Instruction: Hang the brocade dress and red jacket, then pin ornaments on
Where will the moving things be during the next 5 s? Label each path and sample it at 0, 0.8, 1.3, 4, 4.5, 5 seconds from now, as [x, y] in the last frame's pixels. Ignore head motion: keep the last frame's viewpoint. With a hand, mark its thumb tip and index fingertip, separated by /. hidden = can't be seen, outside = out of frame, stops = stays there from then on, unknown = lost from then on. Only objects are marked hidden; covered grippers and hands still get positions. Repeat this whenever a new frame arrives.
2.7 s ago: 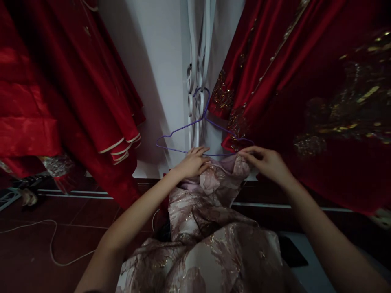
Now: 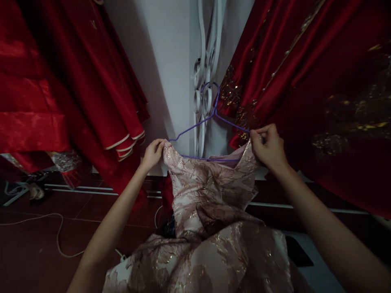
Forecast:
red jacket with jeweled clasps: [167, 192] [167, 192] [167, 192] [163, 185] [158, 160] [168, 162]
left hand: [165, 144]/[168, 143] [154, 154]/[155, 154] [152, 155]/[153, 153] [166, 166]/[166, 168] [177, 124]/[175, 126] [185, 135]/[182, 135]

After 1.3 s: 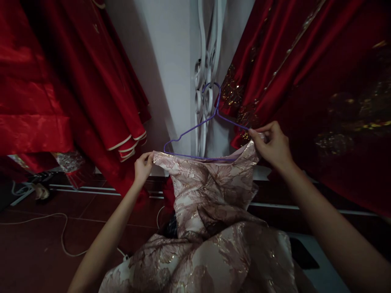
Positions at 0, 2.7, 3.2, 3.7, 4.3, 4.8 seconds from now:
red jacket with jeweled clasps: [168, 192] [165, 186] [160, 161] [169, 162] [171, 167] [175, 160]
left hand: [153, 155]/[154, 153] [168, 166]/[168, 168] [178, 124]/[176, 127] [186, 135]/[183, 135] [190, 130]/[183, 130] [189, 135]/[184, 133]

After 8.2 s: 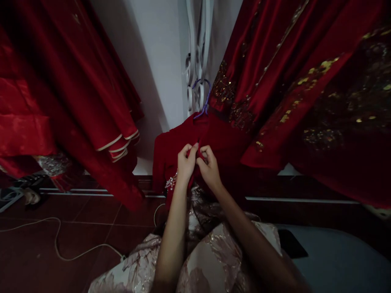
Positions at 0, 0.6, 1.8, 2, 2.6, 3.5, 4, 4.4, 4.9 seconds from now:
red jacket with jeweled clasps: [208, 142] [204, 150] [202, 151] [202, 151] [203, 154] [201, 159] [202, 159] [201, 159] [202, 155]
left hand: [199, 148]/[197, 156] [194, 166]/[192, 163] [199, 169]/[202, 166] [200, 170]/[204, 168] [192, 171]/[198, 165] [198, 186]/[199, 181] [180, 172]/[182, 169] [173, 172]/[174, 166] [176, 170]/[176, 165]
right hand: [198, 160]/[200, 157] [201, 166]/[201, 158] [203, 167]/[203, 157] [203, 168]/[202, 157] [213, 180]/[208, 163] [203, 184]/[201, 181] [189, 186]/[193, 179] [192, 184]/[197, 182] [179, 167]/[182, 167]

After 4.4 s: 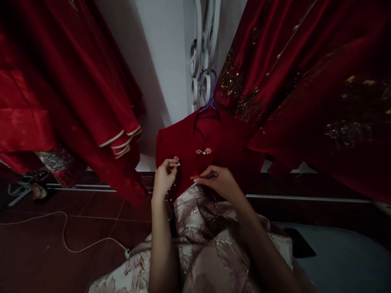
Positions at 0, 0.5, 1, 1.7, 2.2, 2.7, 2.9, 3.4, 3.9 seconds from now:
left hand: [176, 168]/[178, 163] [180, 167]/[180, 161] [178, 165]/[178, 162] [177, 184]/[179, 179] [178, 185]/[172, 170] [181, 177]/[171, 170] [179, 178]/[174, 177] unknown
right hand: [197, 181]/[202, 179] [183, 163]/[186, 163] [184, 163]/[185, 163] [205, 180]/[200, 182] [205, 189]/[205, 184] [202, 182]/[205, 181] [203, 177]/[206, 175] [203, 177]/[206, 176] [188, 181]/[191, 179]

